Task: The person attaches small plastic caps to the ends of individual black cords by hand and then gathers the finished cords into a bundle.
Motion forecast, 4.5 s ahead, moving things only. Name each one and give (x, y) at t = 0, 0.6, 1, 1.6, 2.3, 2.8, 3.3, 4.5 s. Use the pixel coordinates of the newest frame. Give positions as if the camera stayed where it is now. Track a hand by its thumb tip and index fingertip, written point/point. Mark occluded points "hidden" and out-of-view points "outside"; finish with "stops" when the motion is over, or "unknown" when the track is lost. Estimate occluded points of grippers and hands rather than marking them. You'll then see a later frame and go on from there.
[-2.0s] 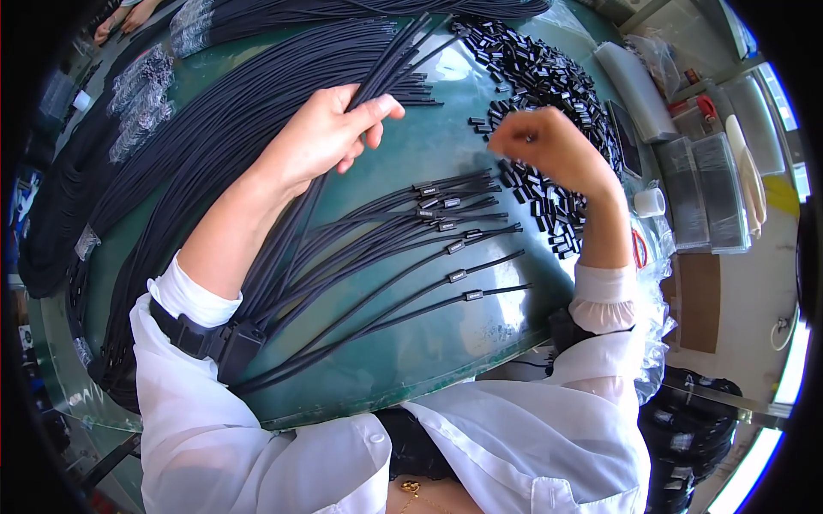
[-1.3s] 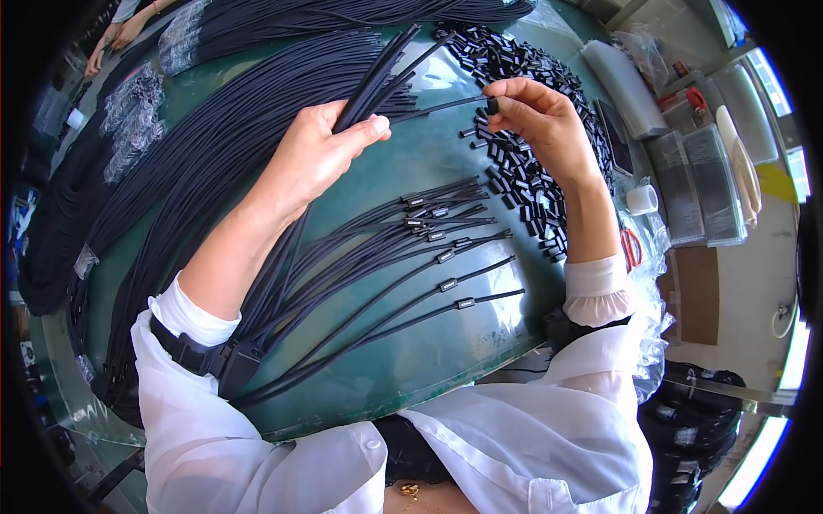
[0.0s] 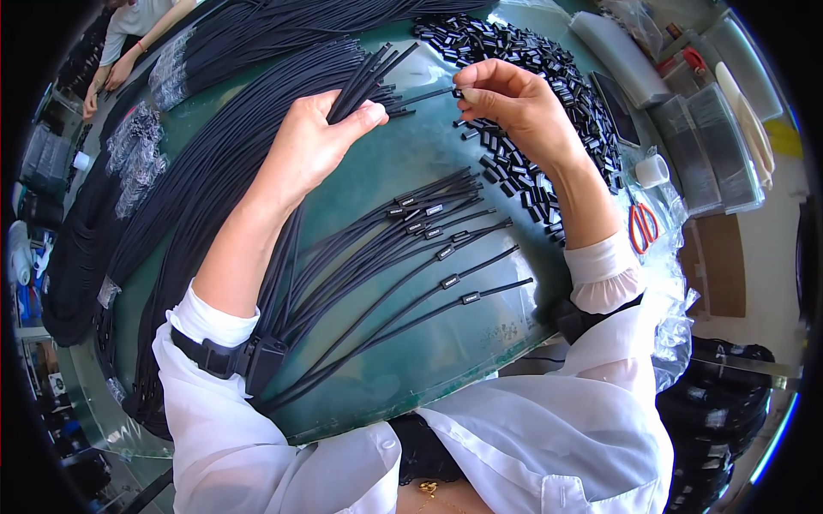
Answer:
bunch of black cords: (337, 116) (368, 124) (345, 123) (351, 129) (355, 124) (341, 134) (359, 125) (324, 122)
small black plastic cap: (458, 93) (430, 137) (408, 174) stops
small black plastic cap: hidden hidden hidden (427, 113) (399, 124) (390, 135) hidden (388, 134)
single black cord: (409, 102) (426, 127) (372, 184) stops
single black cord: hidden hidden hidden (405, 113) (387, 129) (381, 139) (413, 98) (361, 147)
left hand: (385, 110)/(376, 122) (422, 122)/(415, 139) (388, 105)/(386, 123) (396, 123)/(389, 129) (387, 123)/(387, 125) (373, 129)/(380, 132) (394, 116)/(398, 125) (365, 101)/(363, 119)
right hand: (469, 91)/(460, 82) (433, 129)/(430, 116) (468, 118)/(467, 105) (435, 115)/(430, 107) (406, 124)/(399, 119) (406, 130)/(396, 138) (492, 98)/(496, 90) (476, 82)/(466, 87)

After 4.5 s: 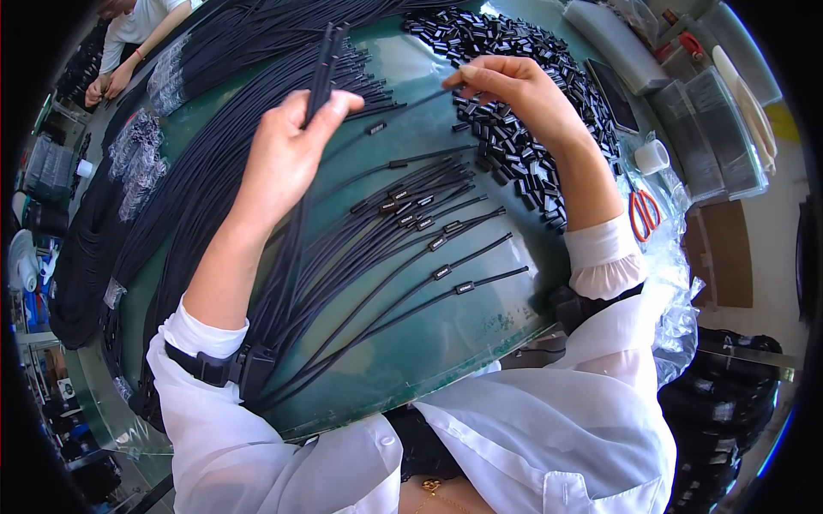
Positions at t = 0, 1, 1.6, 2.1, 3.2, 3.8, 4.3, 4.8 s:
bunch of black cords: (312, 118) (348, 131) (301, 151) (319, 127) (317, 131) (297, 114) (318, 124) (318, 126)
small black plastic cap: (375, 127) (352, 206) stops
small black plastic cap: hidden (389, 116) (375, 154) stops
small black plastic cap: hidden hidden hidden hidden (441, 88) (372, 201) stops
small black plastic cap: hidden hidden hidden hidden (432, 107) (432, 107) (433, 56) (438, 64)
single black cord: (350, 141) (330, 230) (330, 230) hidden hidden hidden hidden hidden
single black cord: hidden (382, 122) (338, 173) (338, 173) (338, 173) (338, 173) hidden hidden
single black cord: hidden hidden hidden (389, 98) (383, 108) (339, 227) hidden hidden
left hand: (351, 95)/(351, 113) (376, 122)/(376, 136) (336, 139)/(336, 139) (366, 114)/(360, 124) (362, 120)/(352, 134) (328, 104)/(335, 115) (355, 109)/(358, 123) (358, 112)/(355, 127)
right hand: (463, 71)/(454, 77) (399, 98)/(396, 102) (445, 78)/(448, 77) (465, 85)/(467, 80) (449, 87)/(443, 88) (446, 98)/(440, 89) (443, 60)/(436, 63) (457, 50)/(443, 57)

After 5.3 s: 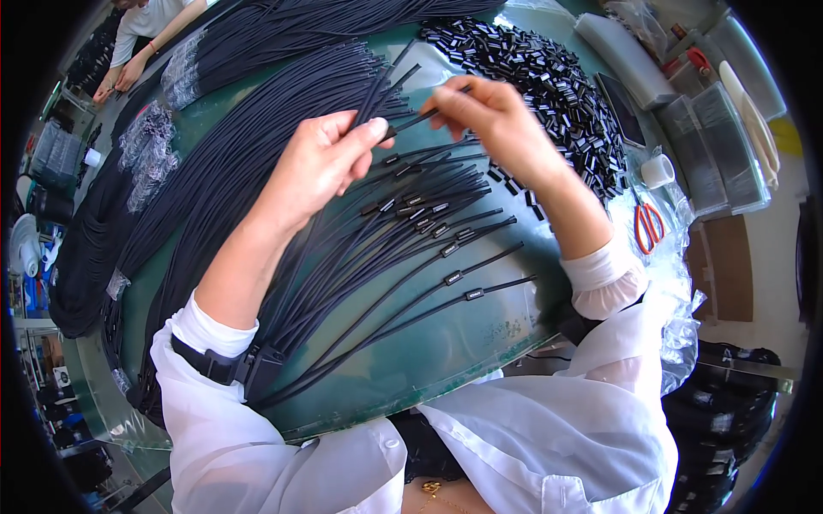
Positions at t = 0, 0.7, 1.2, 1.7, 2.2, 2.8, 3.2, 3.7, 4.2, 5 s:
bunch of black cords: (359, 123) (339, 118) (349, 139) (338, 138) (359, 124) (352, 136) (358, 133) (348, 130) (359, 130) (339, 141)
small black plastic cap: (388, 132) (375, 157) hidden hidden hidden hidden hidden hidden hidden hidden
small black plastic cap: hidden (446, 94) (452, 110) (381, 157) (387, 206) stops
small black plastic cap: hidden hidden hidden hidden hidden (467, 87) (393, 148) (389, 180) stops
small black plastic cap: hidden hidden hidden hidden hidden hidden hidden hidden (434, 90) (376, 159)
single black cord: (399, 128) (354, 166) hidden hidden hidden hidden hidden hidden hidden hidden
single black cord: hidden (380, 88) (406, 130) (372, 160) (356, 227) hidden hidden hidden hidden hidden
single black cord: hidden hidden hidden hidden (412, 106) (409, 119) (403, 143) (363, 193) hidden hidden
single black cord: hidden hidden hidden hidden hidden hidden hidden (396, 111) (399, 117) (358, 167)
left hand: (380, 121)/(385, 142) (367, 115)/(373, 127) (393, 140)/(386, 151) (371, 133)/(380, 146) (386, 120)/(396, 137) (395, 122)/(400, 141) (387, 132)/(390, 158) (376, 124)/(382, 140) (383, 127)/(384, 141) (358, 145)/(363, 158)
right hand: (438, 101)/(433, 112) (450, 85)/(439, 83) (456, 112)/(449, 106) (459, 120)/(459, 122) (513, 97)/(509, 88) (476, 87)/(470, 84) (460, 133)/(452, 128) (495, 96)/(491, 86) (451, 78)/(445, 78) (471, 102)/(470, 102)

